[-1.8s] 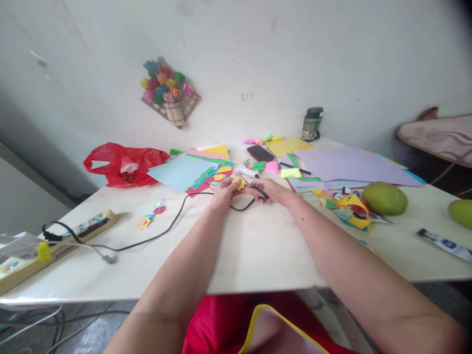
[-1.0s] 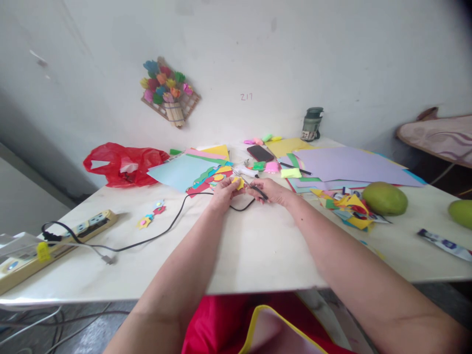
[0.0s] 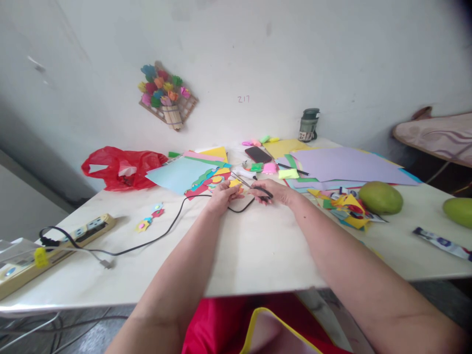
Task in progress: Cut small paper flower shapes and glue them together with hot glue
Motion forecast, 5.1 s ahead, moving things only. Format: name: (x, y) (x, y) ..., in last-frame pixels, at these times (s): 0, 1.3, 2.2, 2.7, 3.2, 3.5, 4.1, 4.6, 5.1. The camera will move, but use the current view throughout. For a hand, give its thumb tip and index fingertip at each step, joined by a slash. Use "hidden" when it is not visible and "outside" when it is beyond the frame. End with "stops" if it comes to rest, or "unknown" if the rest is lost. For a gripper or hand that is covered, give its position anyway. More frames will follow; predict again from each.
black-handled scissors: (251, 187) (252, 189) (252, 190) (252, 189) (252, 189) (253, 189) (252, 188) (253, 182) (255, 175)
left hand: (243, 186)/(234, 191) (241, 189)/(235, 191) (241, 189)/(236, 191) (241, 188)/(235, 191) (241, 188)/(235, 191) (241, 188)/(237, 189) (242, 186)/(240, 188) (245, 188)/(239, 191) (249, 192)/(245, 182)
right hand: (246, 194)/(254, 197) (248, 198)/(253, 198) (247, 197)/(253, 199) (247, 197)/(253, 199) (247, 197)/(253, 199) (248, 197)/(253, 199) (247, 195)/(252, 197) (246, 194)/(249, 188) (247, 188)/(250, 178)

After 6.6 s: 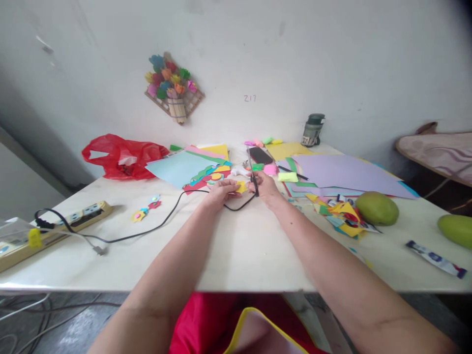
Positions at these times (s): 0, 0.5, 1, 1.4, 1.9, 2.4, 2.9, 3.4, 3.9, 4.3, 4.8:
black-handled scissors: (253, 175) (251, 176) (250, 181) (248, 185) stops
right hand: (243, 185)/(248, 176) (241, 187)/(246, 178) (242, 189)/(247, 188) (242, 192)/(246, 193) stops

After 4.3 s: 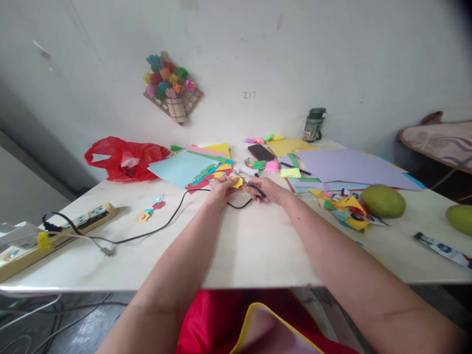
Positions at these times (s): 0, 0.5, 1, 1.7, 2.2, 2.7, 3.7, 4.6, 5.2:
black-handled scissors: (250, 184) (250, 185) (251, 183) (252, 182) (256, 172) (256, 174) (258, 169) (249, 183) (250, 190)
small yellow paper piece: (237, 182) (237, 182) (237, 180) (238, 181) (243, 184) (244, 183) (229, 175) (230, 174) (236, 175)
left hand: (239, 179)/(236, 182) (238, 179)/(235, 182) (237, 179)/(235, 180) (240, 180)/(237, 182) (246, 186)/(245, 184) (245, 180)/(240, 184) (232, 174)/(225, 175) (233, 176)/(228, 176) (238, 177)/(234, 177)
right hand: (243, 192)/(249, 192) (243, 190)/(248, 191) (243, 191)/(250, 191) (245, 189)/(251, 191) (245, 184)/(251, 175) (245, 180)/(250, 173) (250, 176)/(255, 174) (253, 189)/(254, 186) (262, 179)/(258, 176)

